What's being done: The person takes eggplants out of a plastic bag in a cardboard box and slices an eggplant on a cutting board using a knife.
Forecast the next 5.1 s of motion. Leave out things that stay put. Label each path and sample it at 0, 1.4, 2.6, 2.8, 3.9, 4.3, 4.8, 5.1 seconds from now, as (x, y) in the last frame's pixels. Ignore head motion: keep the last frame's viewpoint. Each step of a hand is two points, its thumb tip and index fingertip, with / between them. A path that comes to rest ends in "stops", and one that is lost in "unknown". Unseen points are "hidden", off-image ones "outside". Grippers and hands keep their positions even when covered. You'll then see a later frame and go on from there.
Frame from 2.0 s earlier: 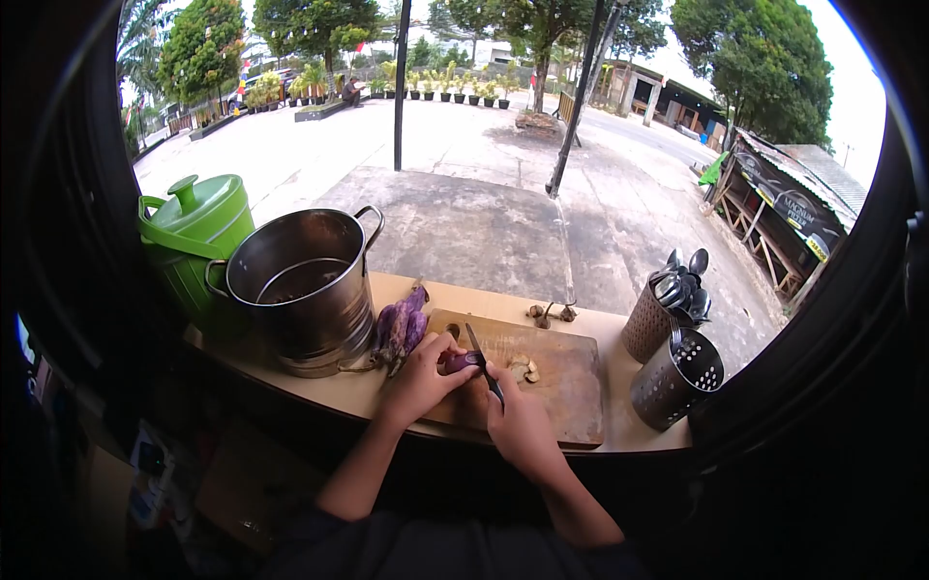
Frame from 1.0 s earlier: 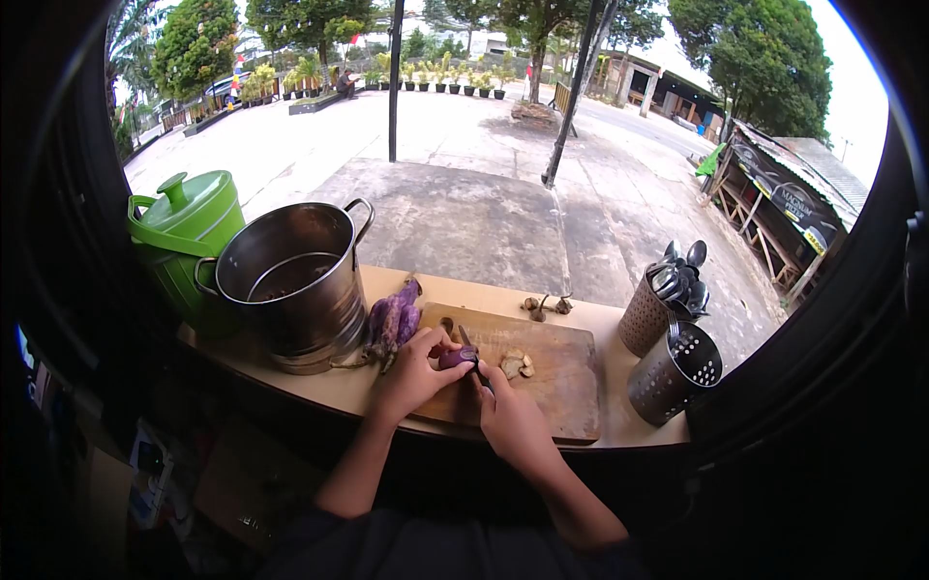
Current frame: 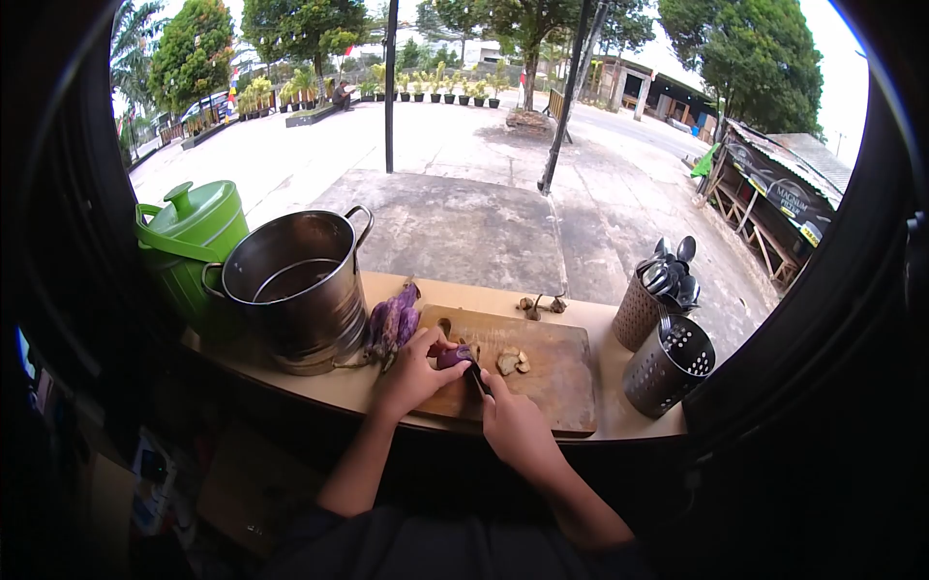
black-handled knife: (476, 374) (530, 397) (492, 382) (492, 381) (479, 344) (489, 370) (483, 355) (480, 347)
right hand: (486, 402)/(488, 378) (530, 418)/(536, 379) (502, 428)/(503, 393) (501, 425)/(502, 392) (489, 374)/(488, 350) (504, 402)/(501, 378) (495, 390)/(493, 365) (491, 381)/(491, 356)

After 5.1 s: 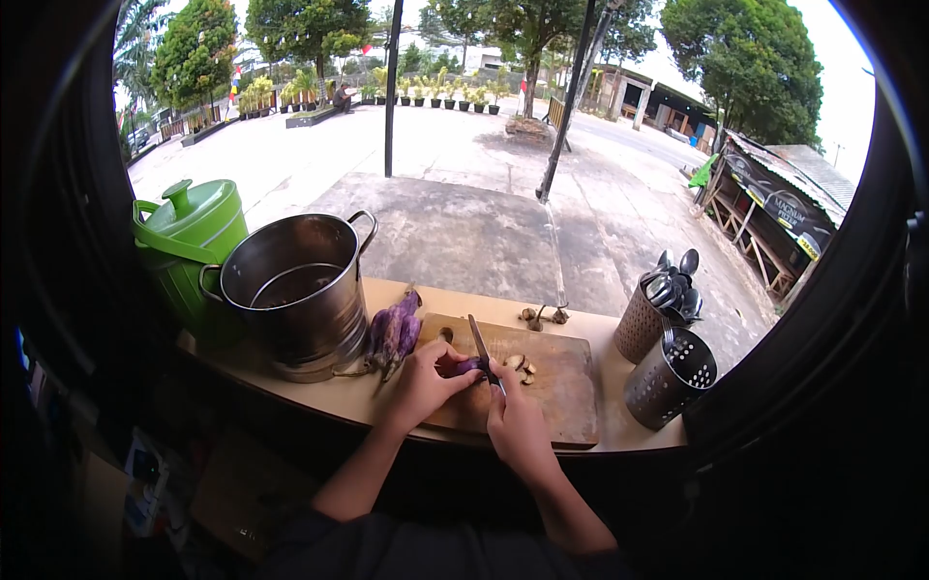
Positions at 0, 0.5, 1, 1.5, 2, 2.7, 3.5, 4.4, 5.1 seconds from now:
black-handled knife: (485, 358) (484, 357) (484, 359) (483, 360) (483, 367) (506, 389) (493, 395) (481, 386) (484, 394)
right hand: (495, 393)/(495, 368) (494, 391)/(495, 365) (496, 387)/(494, 362) (495, 390)/(494, 365) (494, 399)/(493, 376) (514, 424)/(516, 397) (500, 434)/(502, 404) (490, 417)/(494, 391) (494, 427)/(496, 403)

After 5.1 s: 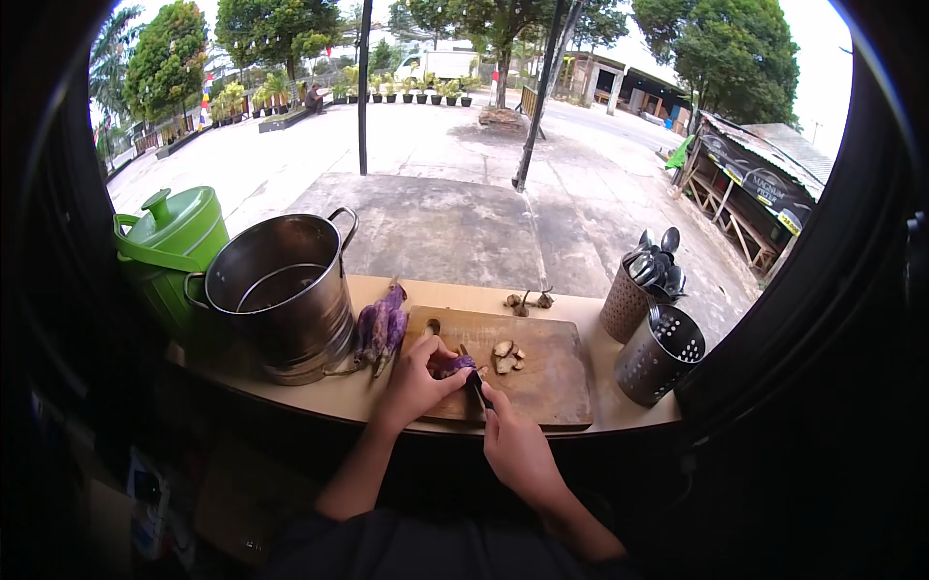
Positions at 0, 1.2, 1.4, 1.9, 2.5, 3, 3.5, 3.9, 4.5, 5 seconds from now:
black-handled knife: (476, 381) (499, 375) (500, 373) (487, 388) (484, 390) (484, 388) (468, 353) (461, 342) (481, 373) (476, 368)
right hand: (489, 414)/(489, 390) (511, 410)/(509, 379) (511, 414)/(511, 379) (503, 434)/(501, 398) (498, 438)/(498, 399) (498, 436)/(495, 399) (483, 389)/(480, 359) (470, 364)/(469, 340) (497, 405)/(492, 376) (492, 403)/(489, 372)

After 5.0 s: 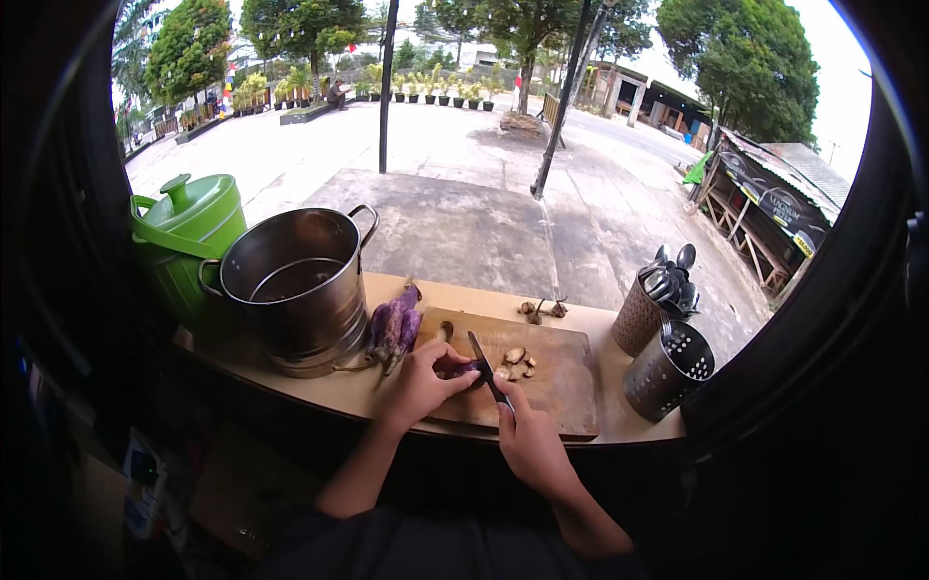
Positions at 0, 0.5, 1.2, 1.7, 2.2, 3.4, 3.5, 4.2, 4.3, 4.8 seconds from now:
black-handled knife: (488, 373) (482, 365) (491, 386) (489, 382) (488, 381) (484, 378) (485, 379) (481, 383) (480, 383) (494, 396)
right hand: (502, 408)/(501, 378) (494, 403)/(495, 373) (504, 424)/(502, 394) (501, 422)/(501, 394) (499, 415)/(500, 387) (497, 411)/(495, 383) (497, 409)/(495, 383) (495, 419)/(493, 393) (493, 412)/(491, 383) (506, 438)/(509, 404)

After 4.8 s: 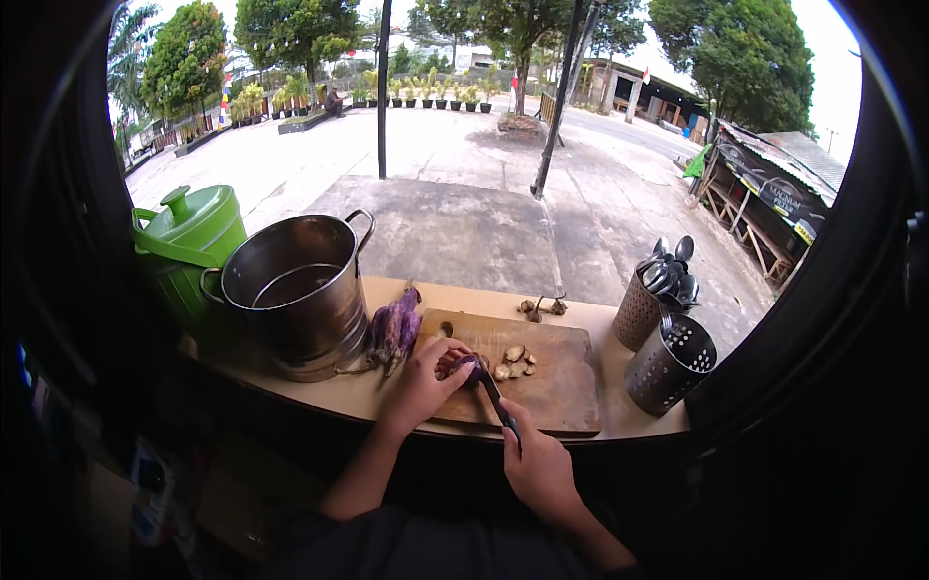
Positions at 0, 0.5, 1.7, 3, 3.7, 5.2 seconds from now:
right hand: (507, 435)/(509, 402) (505, 432)/(507, 396) (494, 423)/(496, 391) (501, 420)/(502, 390) (522, 429)/(519, 398) (487, 434)/(492, 394)

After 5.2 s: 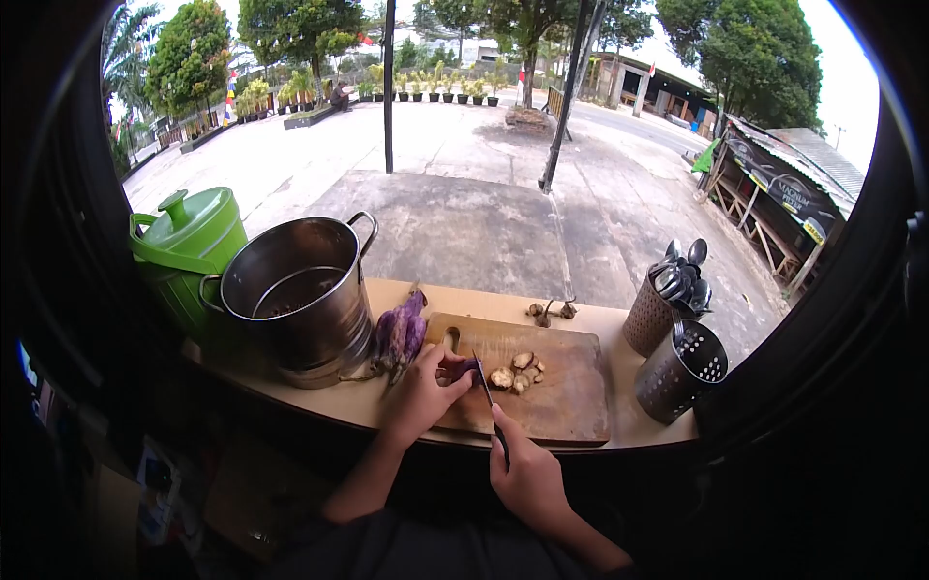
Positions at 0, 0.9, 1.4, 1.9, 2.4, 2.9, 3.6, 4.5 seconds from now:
black-handled knife: (488, 394) (487, 387) (476, 355) (481, 372) (478, 367) (478, 375) (478, 378) (477, 397)
right hand: (494, 445)/(499, 405) (492, 436)/(497, 399) (478, 391)/(484, 360) (486, 412)/(492, 386) (480, 401)/(486, 373) (480, 410)/(488, 379) (479, 413)/(485, 385) (480, 433)/(487, 403)

